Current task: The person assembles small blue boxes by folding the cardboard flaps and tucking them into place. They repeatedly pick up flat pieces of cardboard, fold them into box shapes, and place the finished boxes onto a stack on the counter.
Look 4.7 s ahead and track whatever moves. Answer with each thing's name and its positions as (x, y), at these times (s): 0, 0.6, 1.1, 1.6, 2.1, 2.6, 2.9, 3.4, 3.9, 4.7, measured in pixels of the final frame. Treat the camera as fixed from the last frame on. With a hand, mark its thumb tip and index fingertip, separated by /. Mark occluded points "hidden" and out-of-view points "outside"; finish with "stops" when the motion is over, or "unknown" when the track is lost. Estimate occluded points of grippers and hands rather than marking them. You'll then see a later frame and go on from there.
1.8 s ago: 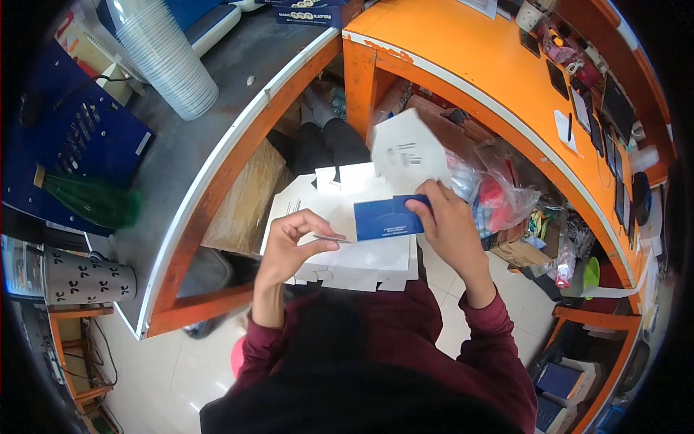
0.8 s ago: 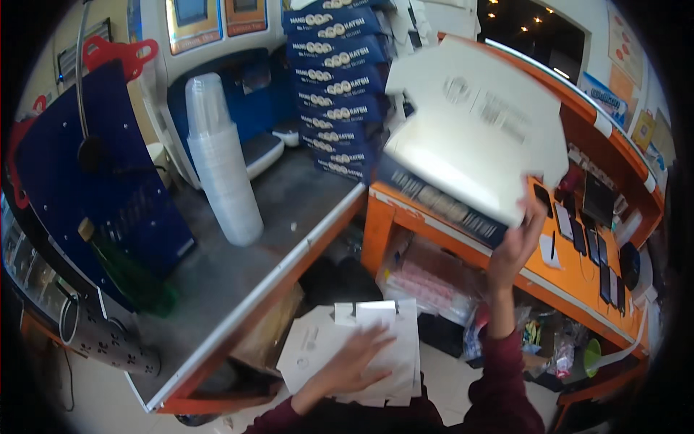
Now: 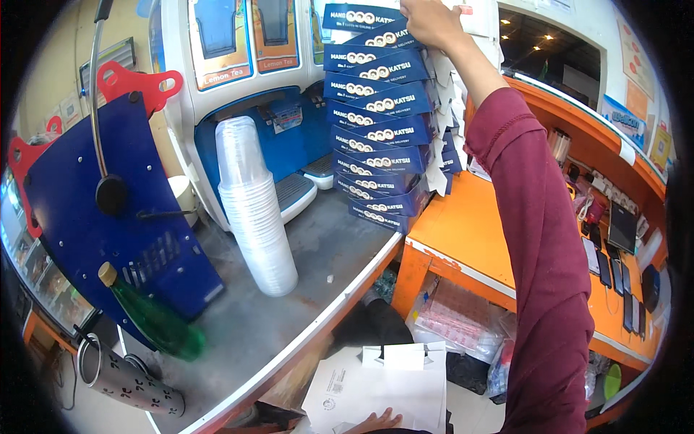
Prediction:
blue and white cardboard box: (377, 388) (397, 393) (419, 408) (406, 408) (402, 406) (411, 410) (406, 413) (396, 416) (413, 426) (435, 405)
left hand: (398, 425)/(397, 418) (393, 415)/(393, 412) (404, 413)/(401, 410) (402, 423)/(408, 415) (360, 415)/(356, 411) (388, 423)/(390, 418) (387, 433)/(387, 425) outside (381, 431)/(393, 395) (389, 422)/(393, 419)
right hand: (403, 14)/(406, 8) (474, 391)/(474, 381) (428, 411)/(431, 410) (418, 415)/(417, 410) (424, 404)/(423, 402) (415, 418)/(408, 414) (418, 403)/(436, 372) (416, 427)/(408, 396) (395, 431)/(406, 416) (450, 400)/(451, 390)

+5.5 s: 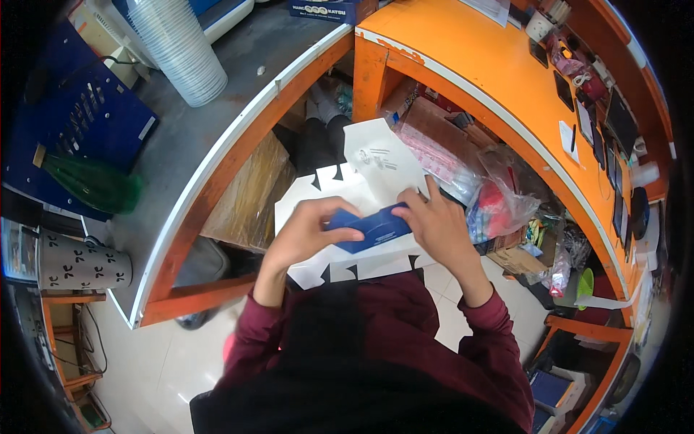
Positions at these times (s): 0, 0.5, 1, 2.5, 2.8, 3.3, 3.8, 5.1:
blue and white cardboard box: (374, 197) (381, 189) (382, 130) hidden hidden hidden hidden hidden
blue and white cardboard box: (320, 206) (320, 206) (320, 206) (320, 206) (320, 206) (320, 206) (358, 217) (524, 37)
stack of flat white box blanks: (358, 258) (358, 258) (358, 258) (358, 258) (358, 258) (358, 258) (366, 214) (536, 43)
left hand: (357, 233)/(355, 224) (350, 210)/(346, 194) (379, 263)/(393, 221) (307, 280)/(312, 279) (268, 268)/(273, 272) (285, 403)/(286, 417) (288, 399)/(316, 382) (479, 119)/(497, 110)
right hand: (396, 213)/(405, 199) (396, 209)/(403, 204) (392, 210)/(436, 168) outside (464, 166)/(468, 134) (432, 205)/(438, 181) (424, 270)/(414, 243) (542, 165)/(550, 154)

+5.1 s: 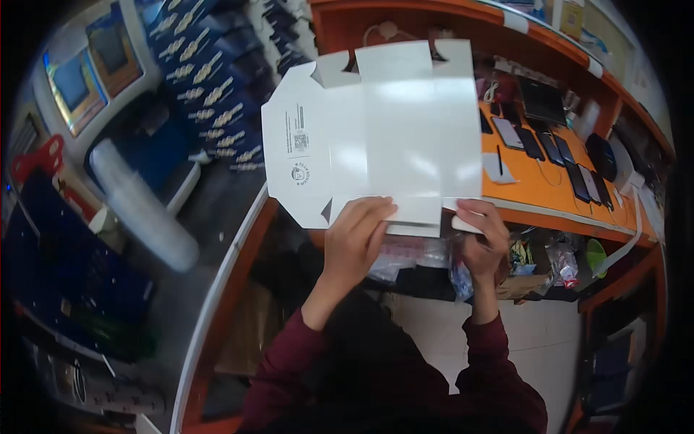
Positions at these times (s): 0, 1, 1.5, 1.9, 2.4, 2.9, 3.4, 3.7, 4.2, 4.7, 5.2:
blue and white cardboard box: (380, 139) (406, 131) (392, 143) (391, 120) (369, 116) (320, 271) (334, 308) (344, 294) (337, 301) (340, 301) (341, 295)
stack of flat white box blanks: (382, 146) (392, 156) stops
left hand: (383, 222)/(393, 208) (409, 158)/(405, 160) (372, 165)/(366, 162) (389, 160)/(385, 158) (370, 205)/(376, 186) (339, 322)/(320, 263) (343, 351)/(350, 338) (333, 333)/(336, 332) (345, 326)/(347, 333) (348, 326)/(344, 325) (331, 329)/(325, 327)
right hand: (461, 221)/(458, 211) (434, 159)/(434, 153) (425, 161)/(425, 157) (417, 165)/(414, 159) (420, 172)/(457, 142) (331, 331)/(350, 300) (361, 308)/(354, 302) (390, 299)/(389, 292) (370, 316)/(358, 295) (369, 313)/(365, 302) (363, 303)/(371, 297)

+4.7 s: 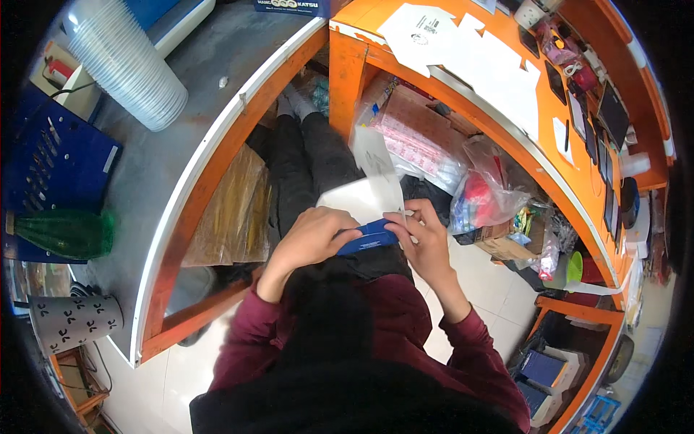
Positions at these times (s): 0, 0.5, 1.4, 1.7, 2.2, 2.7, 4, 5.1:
blue and white cardboard box: (367, 204) (367, 197) (382, 114) outside (277, 3) stops
blue and white cardboard box: (468, 60) (468, 60) (468, 60) (468, 60) (468, 60) (482, 72) (361, 215) (369, 200)
left hand: (360, 235)/(354, 231) (340, 234)/(334, 229) (381, 229)/(405, 201) (379, 94)/(424, 48) (392, 54)/(391, 25) (481, 98)/(476, 91) (370, 238)/(365, 242) (359, 235)/(363, 222)
right hand: (390, 227)/(390, 213) (386, 212)/(396, 207) (409, 206)/(416, 183) (438, 160)/(473, 125) (520, 143)/(530, 134) (524, 151)/(541, 138) (400, 239)/(410, 233) (393, 243)/(389, 237)

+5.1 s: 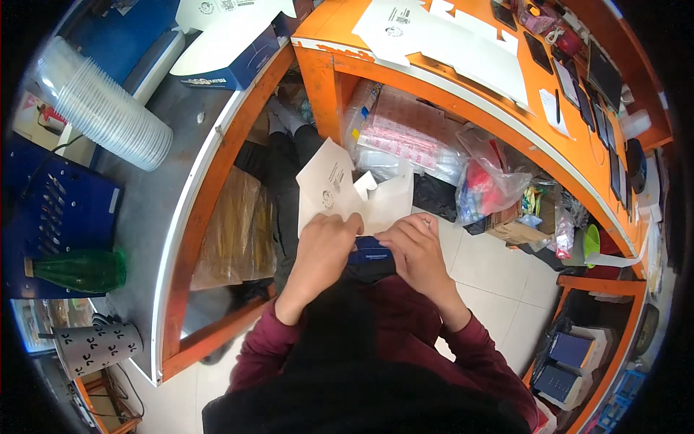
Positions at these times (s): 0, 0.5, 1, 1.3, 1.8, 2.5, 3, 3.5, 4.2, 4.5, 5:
blue and white cardboard box: (358, 206) (374, 203) (390, 188) (388, 192) (382, 207) (376, 225) (378, 227) (387, 204) outside outside outside
left hand: (352, 242)/(353, 229) (355, 236)/(357, 224) (375, 244)/(389, 209) (369, 257)/(378, 227) (347, 266)/(351, 255) (337, 248)/(333, 248) (348, 249)/(347, 242) (358, 227)/(357, 217) (303, 101)/(328, 61) (258, 36)/outside (463, 94)/(462, 79)
right hand: (386, 246)/(380, 241) (388, 252)/(383, 247) (394, 234)/(402, 220) (413, 221)/(420, 209) (370, 254)/(379, 228) (370, 258)/(374, 239) (372, 246)/(369, 226) (392, 220)/(398, 217) (421, 154)/(424, 107) (485, 106)/(505, 74) (504, 114)/(504, 105)

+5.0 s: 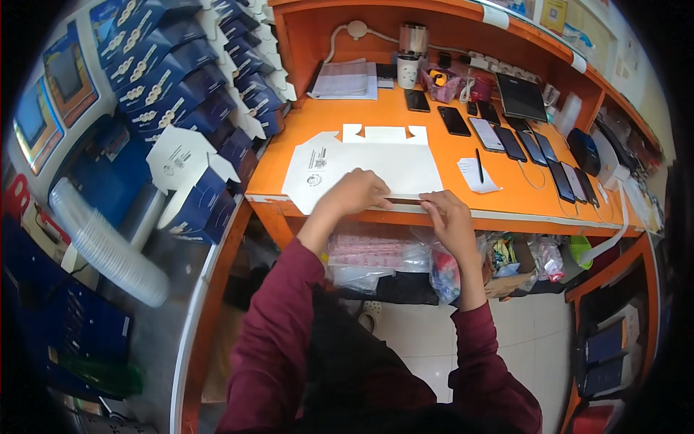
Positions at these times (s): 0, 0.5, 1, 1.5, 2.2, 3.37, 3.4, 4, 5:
blue and white cardboard box: (363, 168) (374, 169) (373, 172) (373, 176) (385, 284) (385, 336) (383, 334) (356, 328) (357, 297)
left hand: (389, 204)/(387, 190) (378, 204)/(378, 191) (386, 190)/(386, 187) (383, 185)/(379, 191) (391, 338)/(392, 336) (365, 353)/(360, 349) (358, 349)/(355, 344) (355, 340)/(349, 337) (336, 344)/(340, 319)
right hand: (427, 206)/(426, 197) (435, 215)/(441, 192) (440, 208)/(450, 197) (398, 217)/(408, 204) (472, 312)/(475, 291) (403, 359)/(405, 348) (407, 356)/(410, 346) (383, 350)/(379, 345) (360, 344)/(385, 321)

